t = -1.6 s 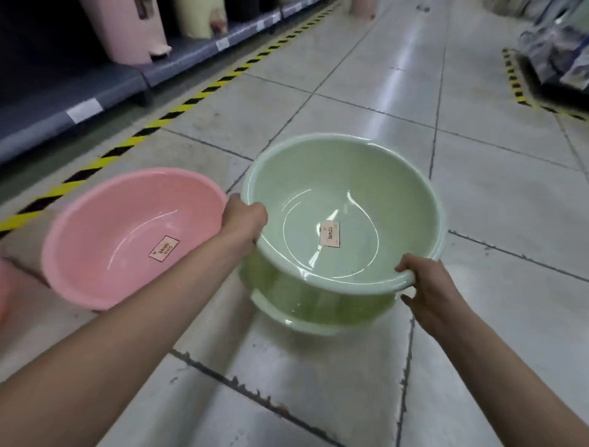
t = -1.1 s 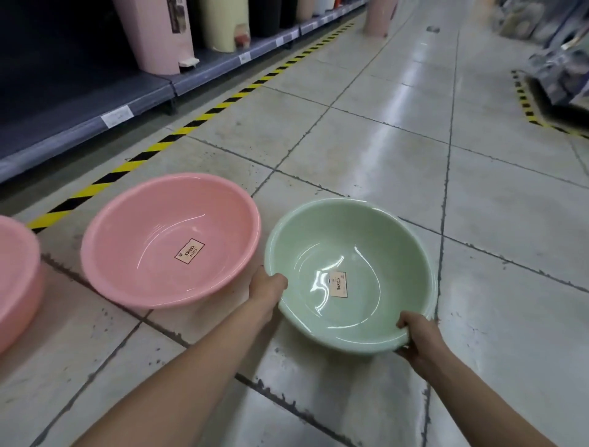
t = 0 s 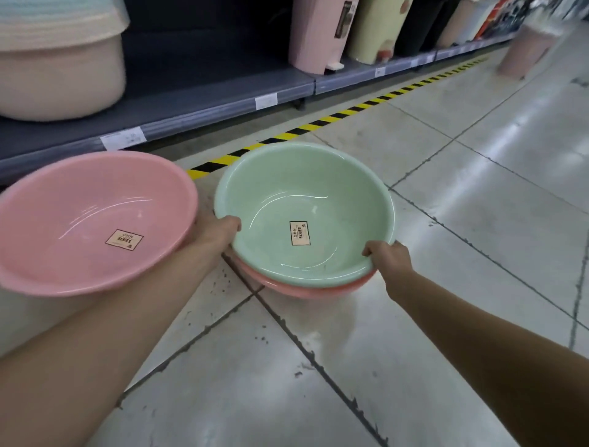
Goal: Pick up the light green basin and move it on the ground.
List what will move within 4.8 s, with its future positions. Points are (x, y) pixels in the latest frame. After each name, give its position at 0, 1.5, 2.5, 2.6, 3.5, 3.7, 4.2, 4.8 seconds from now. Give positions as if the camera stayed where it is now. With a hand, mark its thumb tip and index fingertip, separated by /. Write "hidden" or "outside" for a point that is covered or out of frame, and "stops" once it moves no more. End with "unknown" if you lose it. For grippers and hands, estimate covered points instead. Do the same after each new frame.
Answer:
light green basin with tan label: (305, 214) (64, 193) (52, 217) outside outside outside outside (469, 236)
left hand: (242, 223)/(231, 217) outside outside outside unknown
right hand: (366, 250)/(370, 245) (155, 209)/(171, 194) (147, 225)/(149, 203) (128, 216)/(118, 195) outside outside (22, 376)/(20, 336) (560, 346)/(558, 308)

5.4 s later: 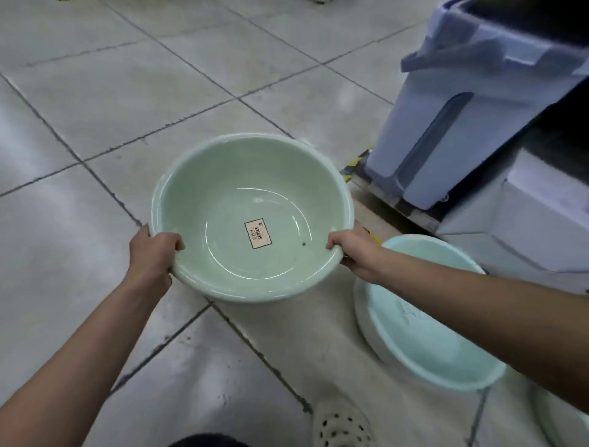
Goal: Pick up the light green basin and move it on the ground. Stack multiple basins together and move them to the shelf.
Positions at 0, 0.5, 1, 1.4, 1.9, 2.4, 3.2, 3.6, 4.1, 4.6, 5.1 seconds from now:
light green basin with tan label: (252, 218) (266, 258) (278, 258) stops
teal Home Life elephant basin: (428, 323) (428, 323) (428, 323) (447, 310) (445, 308) (400, 213) (271, 241) (272, 249) (270, 244) (247, 232) (247, 232)
left hand: (180, 247)/(176, 229) (197, 286)/(190, 268) (288, 223)/(274, 205) (392, 291)/(379, 269) (374, 289)/(384, 282) (309, 220)/(306, 213) (198, 257)/(199, 246) (198, 258)/(202, 227) (205, 258)/(194, 221) (352, 269)/(346, 237) (553, 364)/(530, 328)
right hand: (328, 248)/(326, 225) (326, 289)/(326, 271) (394, 247)/(404, 231) (475, 332)/(496, 317) (489, 355)/(486, 328) (464, 252)/(458, 232) (325, 256)/(325, 244) (321, 265)/(322, 233) (320, 259)/(324, 236) (422, 307)/(441, 283) outside

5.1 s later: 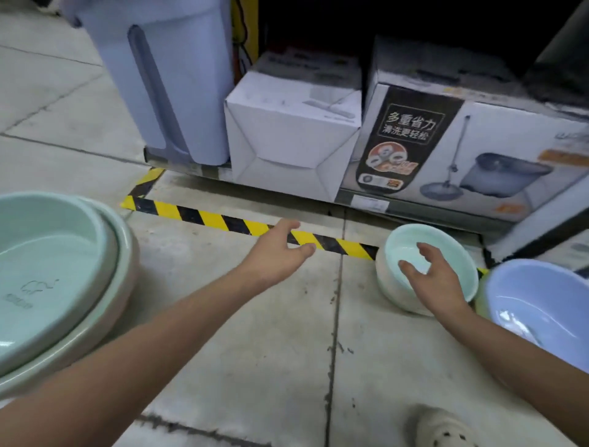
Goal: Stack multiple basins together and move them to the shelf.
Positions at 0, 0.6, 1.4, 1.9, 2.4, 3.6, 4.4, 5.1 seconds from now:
small mint green basin: (427, 267) (429, 264) (451, 270) (578, 328) outside outside outside outside
left hand: (313, 243)/(299, 222) (395, 267)/(388, 258) (404, 265)/(405, 258) (505, 300)/(507, 291) outside outside outside outside
right hand: (399, 261)/(415, 244) (448, 281)/(475, 265) (481, 312)/(486, 295) outside outside outside outside outside

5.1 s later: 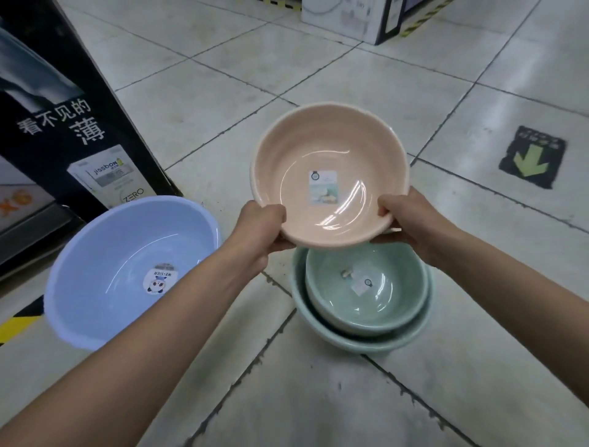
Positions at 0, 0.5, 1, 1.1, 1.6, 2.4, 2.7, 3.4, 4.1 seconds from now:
small mint green basin: (367, 284) (367, 284) (367, 284) (367, 284) (365, 278) (362, 246) (260, 316) (243, 380) (245, 384)
small peach basin: (329, 175) (242, 307) (231, 412) (231, 410) (243, 431) stops
left hand: (281, 218)/(287, 207) (177, 356)/(190, 334) outside/(193, 434) outside/(192, 427) (322, 269)/(300, 254) (297, 262)/(299, 263) (184, 347)/(194, 351) (168, 402)/(158, 424) (170, 412)/(152, 389)
right hand: (380, 211)/(374, 194) (306, 343)/(309, 306) (291, 441)/(283, 409) (291, 439)/(281, 413) (426, 270)/(439, 266) (408, 259)/(410, 256) (308, 327)/(303, 327) (285, 375)/(280, 371) (291, 388)/(278, 343)

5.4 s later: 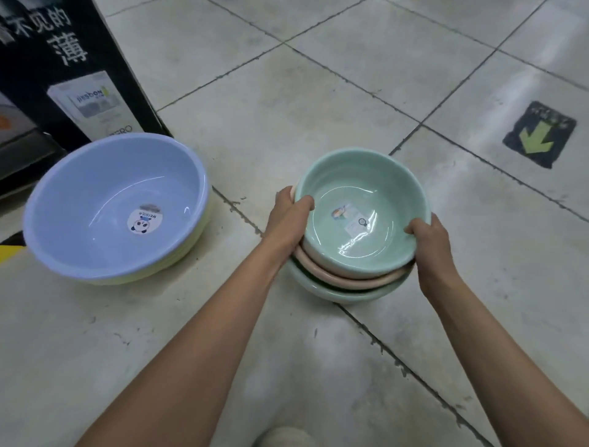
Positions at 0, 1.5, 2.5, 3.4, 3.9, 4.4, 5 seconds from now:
small mint green basin: (361, 211) (79, 130) (107, 179) hidden hidden hidden hidden
small peach basin: (350, 283) (99, 210) (114, 240) hidden hidden hidden hidden
medium mint green basin: (348, 296) (117, 224) (137, 252) outside hidden hidden outside
blue basin with panda sticker: (117, 206) (117, 206) (146, 262) hidden hidden hidden hidden
left hand: (312, 202)/(312, 193) outside/(17, 152) (15, 181)/(58, 200) unknown
right hand: (408, 225)/(405, 215) (121, 103)/(156, 102) (144, 140)/(161, 151) unknown

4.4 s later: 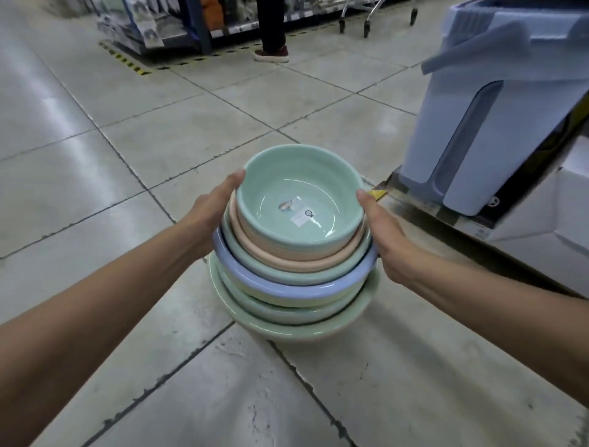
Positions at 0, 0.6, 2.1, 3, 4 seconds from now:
small mint green basin: (300, 199) (297, 213) hidden hidden hidden
small peach basin: (297, 265) (298, 279) hidden hidden hidden
medium mint green basin: (297, 277) (299, 291) hidden hidden hidden
blue basin with panda sticker: (296, 291) (300, 304) hidden hidden hidden
left hand: (246, 172)/(251, 193) (218, 217)/(240, 227) unknown
right hand: (354, 189)/(343, 197) (376, 217)/(365, 221) unknown

